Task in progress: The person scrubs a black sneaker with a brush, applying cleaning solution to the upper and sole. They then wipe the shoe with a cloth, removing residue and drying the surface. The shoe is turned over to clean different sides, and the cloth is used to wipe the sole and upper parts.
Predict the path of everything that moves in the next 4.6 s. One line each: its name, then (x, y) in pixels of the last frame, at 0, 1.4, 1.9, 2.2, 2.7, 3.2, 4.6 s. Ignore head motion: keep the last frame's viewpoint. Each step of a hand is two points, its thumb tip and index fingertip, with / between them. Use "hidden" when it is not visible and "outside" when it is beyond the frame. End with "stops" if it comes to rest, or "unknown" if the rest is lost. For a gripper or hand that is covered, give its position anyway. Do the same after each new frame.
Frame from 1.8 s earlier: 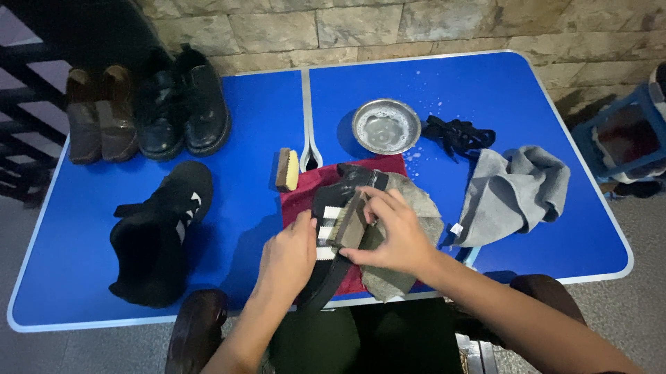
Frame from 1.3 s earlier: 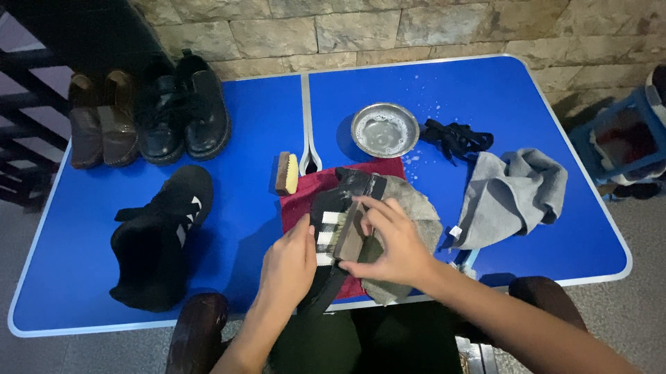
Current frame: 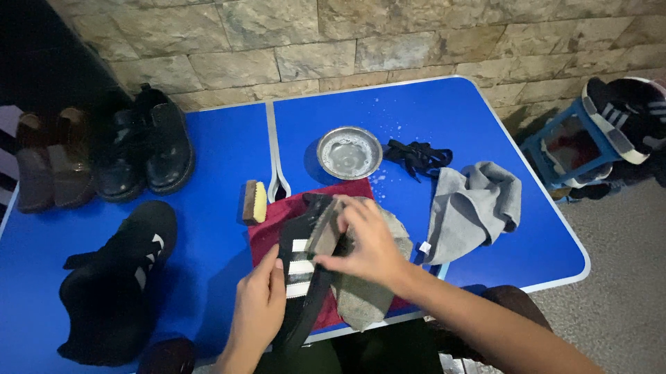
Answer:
black sneaker with white stripes: (304, 268) (305, 268) (309, 271) (310, 276) (309, 237) (314, 240) (305, 270)
wooden scrub brush with tan bristles: (327, 229) (316, 246) (307, 264) (309, 246) (299, 283) (300, 302) (325, 253)
left hand: (280, 266)/(282, 243) (284, 264)/(284, 245) (271, 272)/(288, 249) (264, 272)/(290, 247) (279, 261)/(294, 242) (265, 267)/(289, 246) (274, 266)/(284, 248)
right hand: (318, 260)/(346, 235) (317, 279)/(337, 251) (309, 302)/(327, 260) (300, 282)/(331, 252) (296, 323)/(313, 288) (303, 348)/(314, 297) (319, 286)/(348, 261)

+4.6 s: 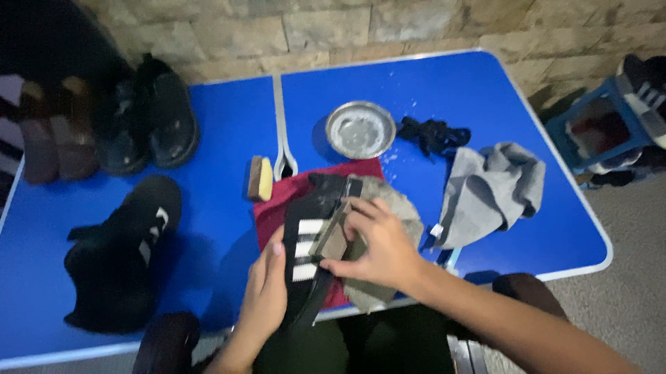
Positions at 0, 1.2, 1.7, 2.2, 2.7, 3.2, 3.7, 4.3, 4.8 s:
black sneaker with white stripes: (310, 249) (298, 254) (310, 217) (308, 246) (322, 216) (333, 215) (309, 253) stops
wooden scrub brush with tan bristles: (332, 233) (301, 220) (279, 270) (357, 195) (415, 215) (440, 232) stops
gray microfiber cloth: (491, 191) (491, 191) (491, 191) (491, 191) (491, 191) (491, 183) (446, 223) (348, 312) (355, 298)
left hand: (277, 244)/(288, 225) (262, 242)/(287, 223) (253, 241)/(294, 222) (255, 230)/(284, 228) (299, 208)/(306, 201) (315, 243)/(318, 244) (327, 260)/(337, 214) (293, 346)/(272, 334) (293, 314)/(262, 337)
right hand: (325, 266)/(356, 241) (310, 245)/(334, 223) (287, 304)/(310, 267) (369, 204)/(387, 181) (429, 201)/(440, 185) (527, 169)/(535, 153) unknown

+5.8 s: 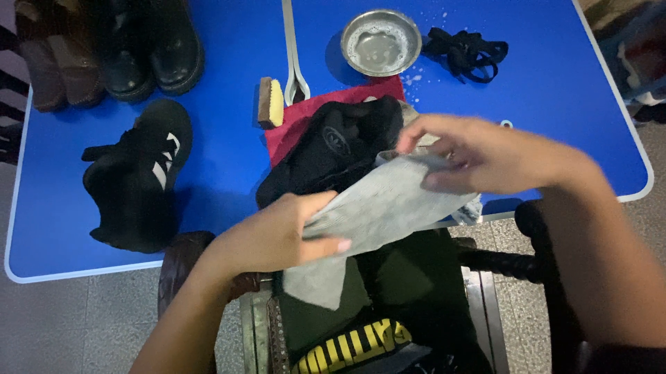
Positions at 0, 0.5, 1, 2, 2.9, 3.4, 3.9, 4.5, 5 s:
black sneaker with white stripes: (327, 149) hidden hidden hidden (401, 111) (374, 127) (366, 137) (340, 146) (342, 164)
gray microfiber cloth: (375, 213) (344, 179) (328, 170) (352, 171) (351, 127) (334, 144) (324, 156) (276, 78) (304, 65)
left hand: (342, 240)/(334, 234) (350, 144)/(341, 106) (406, 118)/(382, 114) (382, 107)/(359, 95) (339, 102)/(338, 110) (309, 85)/(326, 97) (311, 83)/(301, 58) (247, 91)/(291, 95) (268, 77)/(313, 88)
right hand: (428, 185)/(401, 157) (405, 115)/(410, 90) (404, 135)/(406, 101) (453, 132)/(443, 110) (366, 194)/(410, 96) (357, 190)/(407, 105) (356, 198)/(407, 112) (413, 228)/(386, 115) (397, 216)/(387, 83)

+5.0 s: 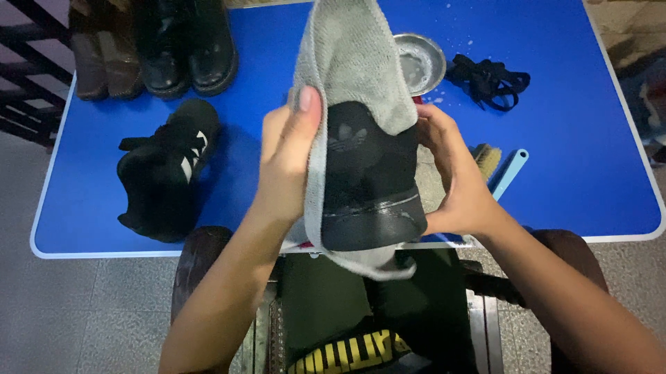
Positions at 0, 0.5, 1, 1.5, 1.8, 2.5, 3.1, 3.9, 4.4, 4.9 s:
black sneaker with white stripes: (366, 175) (411, 177) (453, 138) (466, 140) (464, 140) (458, 130) (429, 136) (412, 158) (492, 121) (476, 132)
gray microfiber cloth: (343, 83) (412, 122) (413, 115) (423, 111) (420, 102) (414, 83) (383, 87) (383, 98) (425, 116) (302, 153)
left hand: (313, 92)/(347, 103) (376, 159)/(404, 109) (407, 197)/(424, 161) (418, 181)/(429, 153) (391, 162)/(398, 131) (389, 159)/(403, 113) (301, 127)/(352, 58) (343, 151)/(367, 111) (426, 181)/(443, 141) (222, 183)/(251, 147)
right hand: (413, 227)/(414, 104) (420, 215)/(443, 104) (410, 202)/(441, 123) (420, 180)/(463, 125) (424, 171)/(472, 128) (421, 171)/(475, 126) (447, 190)/(459, 120) (426, 197)/(427, 149) (523, 119)/(472, 92) (554, 104)/(486, 78)

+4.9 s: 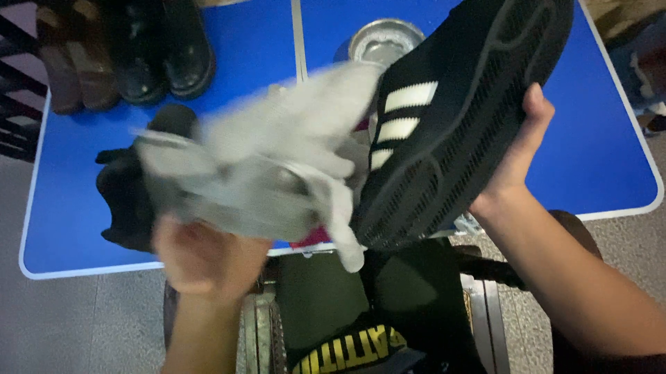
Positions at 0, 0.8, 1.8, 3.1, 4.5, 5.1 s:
black sneaker with white stripes: (458, 125) (450, 131) (470, 122) (480, 111) (469, 130) (372, 185)
gray microfiber cloth: (276, 161) (354, 138) (378, 181) (357, 226) (338, 229) (311, 256)
left hand: (192, 200)/(220, 158) (387, 166)/(410, 145) (413, 231)/(428, 179) (356, 273)/(379, 264) (310, 147)/(317, 148) (294, 159)/(319, 144)
right hand: (535, 91)/(465, 66) (499, 103)/(447, 96) (539, 109)/(467, 86) (555, 91)/(481, 63) (539, 98)/(471, 84) (430, 138)/(381, 143)

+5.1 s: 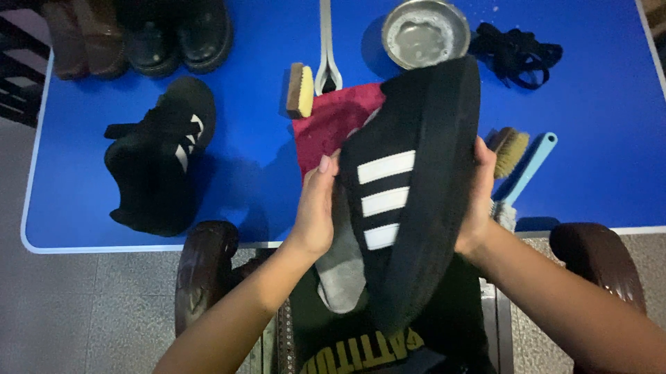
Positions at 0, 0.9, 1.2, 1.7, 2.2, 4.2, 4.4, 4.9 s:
black sneaker with white stripes: (411, 187) (346, 167) (331, 173) (333, 182) (346, 204) (332, 190) (338, 191) (338, 188)
gray microfiber cloth: (341, 260) (361, 268) (369, 243) (403, 221) (416, 187) hidden (503, 319) (458, 215)
left hand: (331, 153)/(355, 136) (316, 135)/(341, 133) (292, 134)/(315, 135) (306, 148)/(318, 165) (350, 162)/(332, 188) (318, 136)/(316, 170) (323, 140)/(309, 170) (327, 141)/(314, 170)
right hand: (484, 141)/(420, 140) (381, 201)/(381, 172) (383, 197)/(382, 179) (435, 173)/(425, 158) (420, 193)/(391, 165) unknown

